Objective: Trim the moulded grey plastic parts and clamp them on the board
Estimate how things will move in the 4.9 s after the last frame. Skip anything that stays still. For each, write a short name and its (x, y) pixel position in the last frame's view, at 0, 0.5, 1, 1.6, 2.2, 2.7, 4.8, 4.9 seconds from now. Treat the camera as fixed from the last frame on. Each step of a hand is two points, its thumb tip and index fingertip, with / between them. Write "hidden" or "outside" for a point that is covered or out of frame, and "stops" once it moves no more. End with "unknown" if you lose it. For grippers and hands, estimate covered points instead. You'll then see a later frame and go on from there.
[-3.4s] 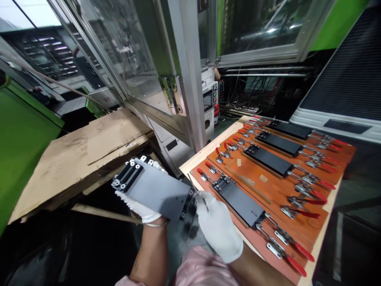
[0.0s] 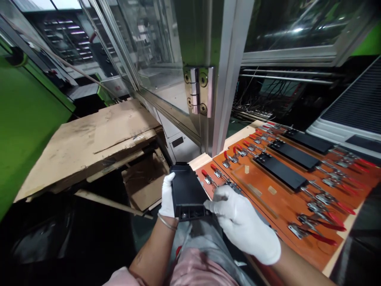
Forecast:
grey moulded plastic part: (188, 191) hidden hidden (175, 181) (179, 189) (177, 194) (135, 197) (135, 197)
thin metal trimming tool: (205, 208) (198, 216) (200, 223) (188, 214) (191, 222) (195, 210) (176, 236) (177, 237)
right hand: (222, 213)/(205, 212) (223, 216)/(205, 217) (219, 221)/(209, 227) (205, 216)/(200, 221) (203, 228)/(205, 233) (213, 212)/(201, 212) (185, 244)/(181, 240) unknown

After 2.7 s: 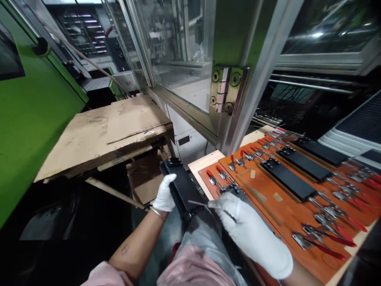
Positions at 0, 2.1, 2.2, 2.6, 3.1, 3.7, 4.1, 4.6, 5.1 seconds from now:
grey moulded plastic part: (183, 188) (145, 186) (145, 186) (148, 187) (154, 187) (158, 183) (157, 184) (158, 186) (174, 197)
thin metal trimming tool: (202, 205) (181, 228) (182, 229) (185, 233) (199, 218) (187, 215) (181, 234) (180, 231) (202, 203)
left hand: (177, 174)/(182, 173) (126, 182)/(140, 164) (125, 182)/(140, 164) (125, 183)/(143, 163) (131, 184)/(147, 160) (136, 182)/(148, 158) (136, 182)/(150, 156) (136, 186)/(147, 159) (154, 181)/(176, 166)
right hand: (221, 209)/(208, 208) (190, 236)/(185, 232) unknown

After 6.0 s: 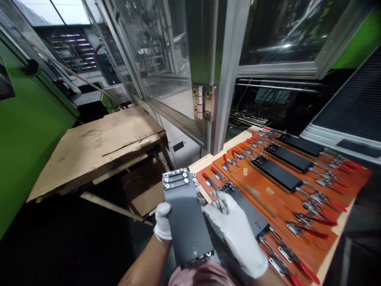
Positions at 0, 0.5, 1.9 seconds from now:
grey moulded plastic part: (187, 218) (215, 227) (211, 218)
thin metal trimming tool: (217, 199) (232, 182) (211, 197)
left hand: (171, 205)/(193, 194) (208, 222)/(215, 203) (209, 212)/(213, 201)
right hand: (204, 204)/(209, 194) (222, 190)/(226, 195) (223, 205)/(218, 210)

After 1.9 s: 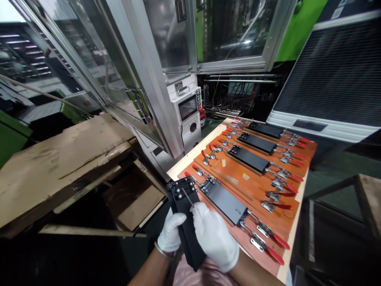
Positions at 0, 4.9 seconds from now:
grey moulded plastic part: (188, 222) (223, 200)
thin metal trimming tool: (189, 199) (262, 219)
left hand: (186, 217)/(190, 204) (216, 179)/(213, 170)
right hand: (201, 204)/(198, 211) (254, 221)/(240, 209)

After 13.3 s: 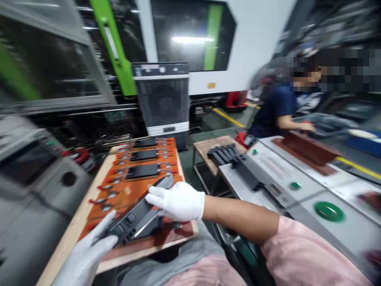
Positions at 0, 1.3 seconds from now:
grey moulded plastic part: (141, 213) (310, 148)
left hand: (111, 232)/(114, 211) (230, 179)/(222, 180)
right hand: (158, 215)/(150, 198) (302, 136)/(307, 131)

